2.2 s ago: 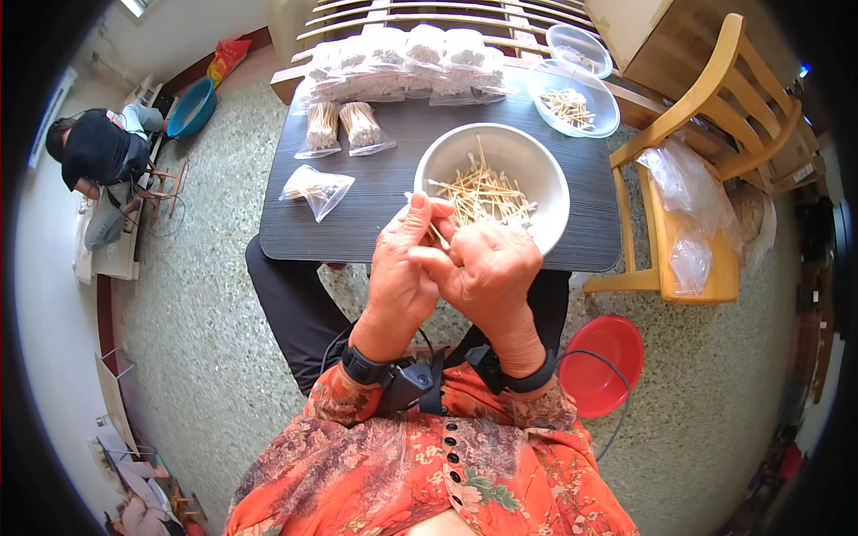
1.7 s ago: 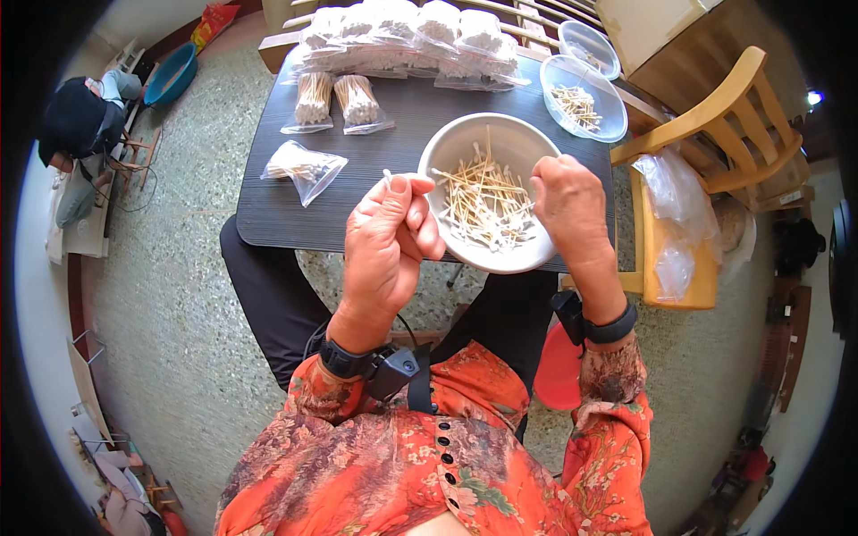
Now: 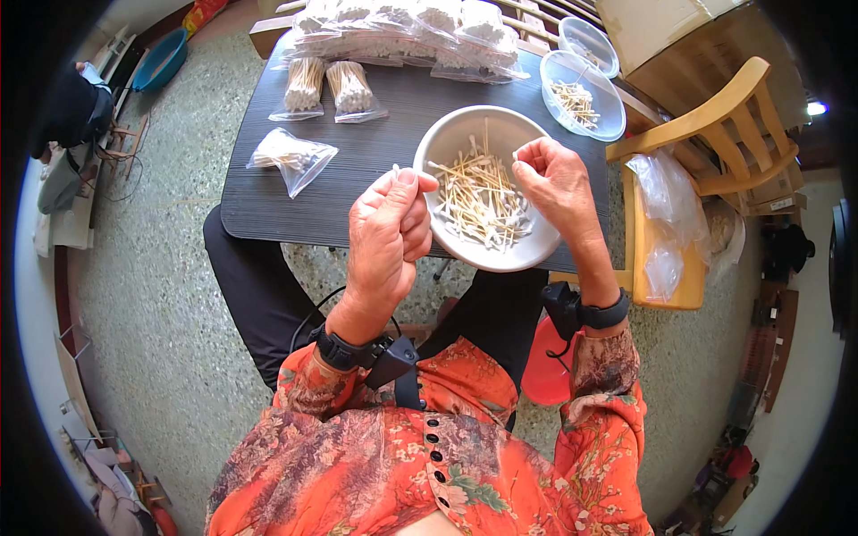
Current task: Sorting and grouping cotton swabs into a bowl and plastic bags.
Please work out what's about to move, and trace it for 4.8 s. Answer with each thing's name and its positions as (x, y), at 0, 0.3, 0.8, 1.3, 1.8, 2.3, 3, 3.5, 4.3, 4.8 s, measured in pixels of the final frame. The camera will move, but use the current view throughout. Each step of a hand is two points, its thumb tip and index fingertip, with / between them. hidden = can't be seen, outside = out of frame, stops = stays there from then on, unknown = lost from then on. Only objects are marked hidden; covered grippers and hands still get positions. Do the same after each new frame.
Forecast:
right hand: (521, 166)/(522, 163) (480, 194)/(501, 185) (514, 180)/(513, 193) (524, 165)/(514, 175) (534, 166)/(515, 172) (491, 202)/(502, 156) (505, 172)/(523, 156) (491, 204)/(500, 181) (510, 190)/(516, 191) (514, 182)/(525, 181)

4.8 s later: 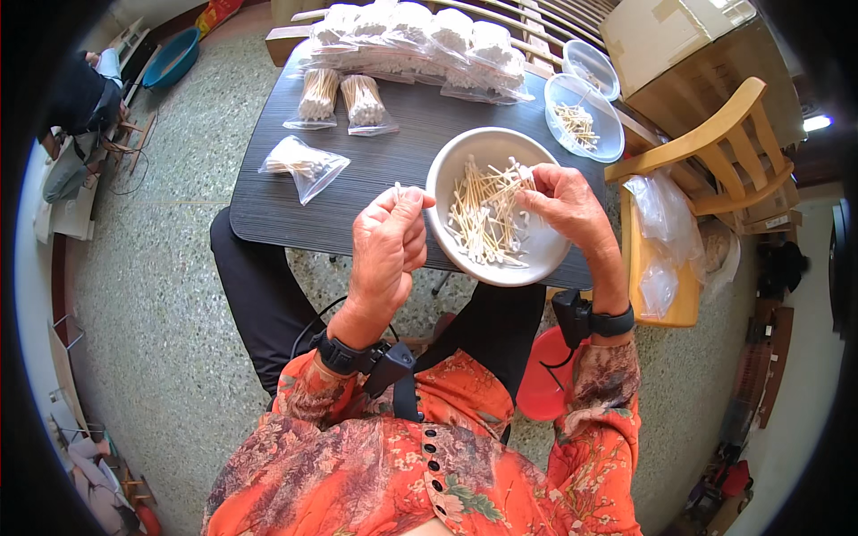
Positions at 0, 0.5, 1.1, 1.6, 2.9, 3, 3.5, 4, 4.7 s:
small bunch of cotton swabs: hidden hidden hidden (401, 193) (425, 225) (426, 227) (465, 273) (458, 260) (454, 249)
single cotton swab: hidden hidden hidden (530, 190) (495, 238) (494, 241) (527, 282) (514, 272) (515, 268)
right hand: (517, 199)/(527, 198) (539, 180)/(543, 172) (531, 185)/(532, 184) (559, 193)/(560, 204) (533, 240)/(519, 217) (535, 248)/(520, 227) (568, 290)/(551, 288) (547, 278)/(536, 270) (539, 276)/(522, 256)

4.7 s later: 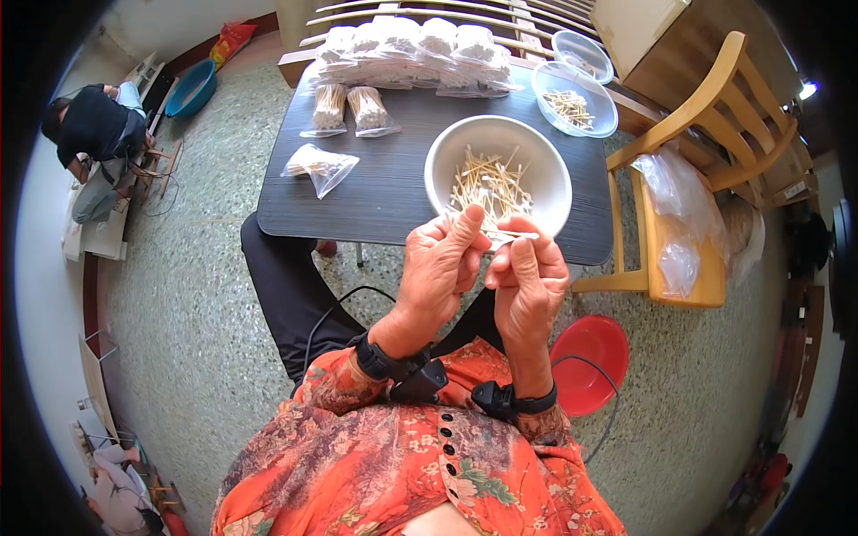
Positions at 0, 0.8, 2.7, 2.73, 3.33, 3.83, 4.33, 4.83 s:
small bunch of cotton swabs: (450, 221) (450, 225) (404, 187) (404, 186) (408, 188) (416, 206) (437, 205) hidden
single cotton swab: (509, 234) (566, 231) hidden hidden hidden hidden hidden hidden
single cotton swab: hidden hidden hidden hidden hidden (528, 163) (467, 218) hidden
left hand: (470, 208)/(479, 243) (441, 194)/(482, 213) (417, 187)/(437, 195) (415, 185)/(436, 193) (421, 190)/(434, 198) (406, 186)/(428, 192) (428, 185)/(460, 177) (457, 193)/(479, 183)
right hand: (532, 238)/(517, 224) (580, 224)/(582, 220) (530, 182)/(520, 173) (534, 182)/(523, 172) (500, 205)/(494, 195) (547, 167)/(543, 162) (482, 212)/(480, 204) (476, 225)/(478, 219)

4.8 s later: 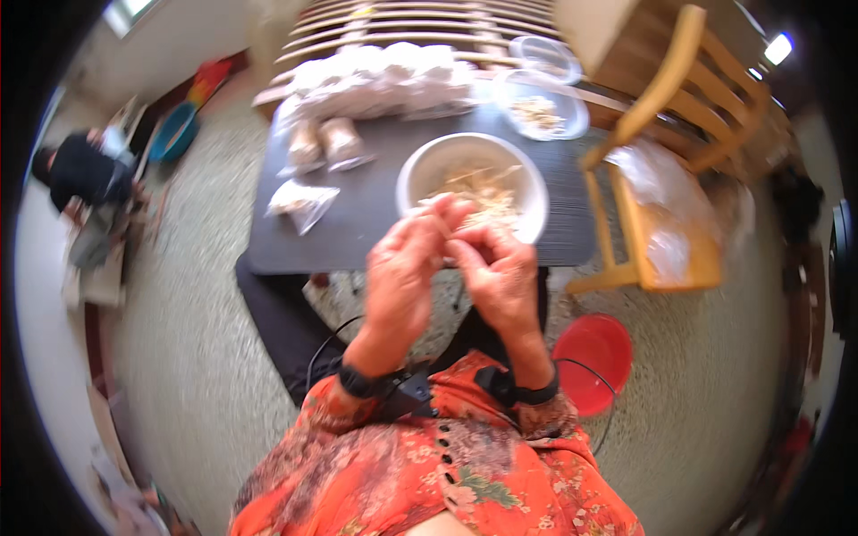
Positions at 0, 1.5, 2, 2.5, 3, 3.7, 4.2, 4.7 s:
white plastic bowl: (472, 194) (508, 190) (615, 170) (607, 92) (581, 74) (576, 64) (577, 152) (513, 190)
pile of loose cotton swabs: (477, 196) (510, 187) (603, 179) (600, 107) (573, 91) (532, 112) stops
left hand: (427, 217)/(449, 204) (391, 210)/(389, 209) (391, 212)/(388, 211) (396, 217)/(393, 217) (398, 217)/(396, 218) (399, 222)/(395, 219) (403, 209)/(399, 214) (387, 204)/(385, 209)
right hand: (451, 245)/(453, 239) (539, 245)/(525, 234) (632, 218)/(624, 208) (624, 125)/(625, 121) (609, 112)/(630, 81) (608, 100)/(632, 70) (612, 200)/(601, 198) (558, 215)/(543, 221)

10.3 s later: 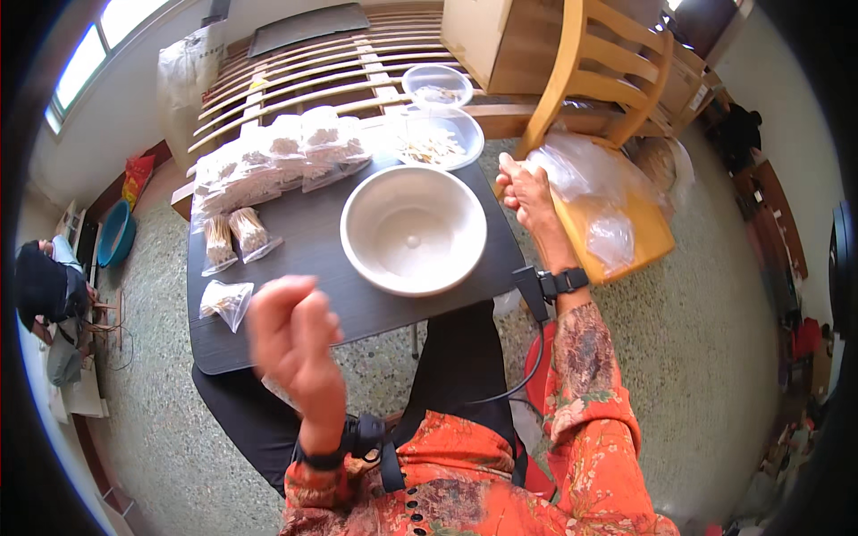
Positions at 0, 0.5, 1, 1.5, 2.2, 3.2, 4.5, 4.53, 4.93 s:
white plastic bowl: (413, 230) (406, 230) (412, 228) (406, 228) (404, 225) (410, 197) stops
clear plastic bowl with swabs: (436, 138) (421, 137) (554, 161) (663, 227) (651, 220) (656, 230) stops
pile of loose cotton swabs: (429, 145) (416, 148) (550, 166) (662, 225) (649, 218) (681, 258) hidden hidden hidden
left hand: (298, 316)/(289, 299) (360, 274)/(330, 255) (351, 267)/(330, 252) (341, 270)/(321, 256) (333, 263)/(321, 250) (370, 246)/(361, 241) (464, 438)/(456, 408) (464, 442)/(454, 414) (267, 250)/(301, 262)
right hand: (499, 149)/(495, 168) (454, 152)/(450, 158) (571, 190)/(558, 188) (666, 237)/(662, 240) (656, 232)/(649, 237) (523, 136)/(519, 148) (364, 234)/(363, 247) (378, 234)/(371, 249) (373, 339)/(353, 347)

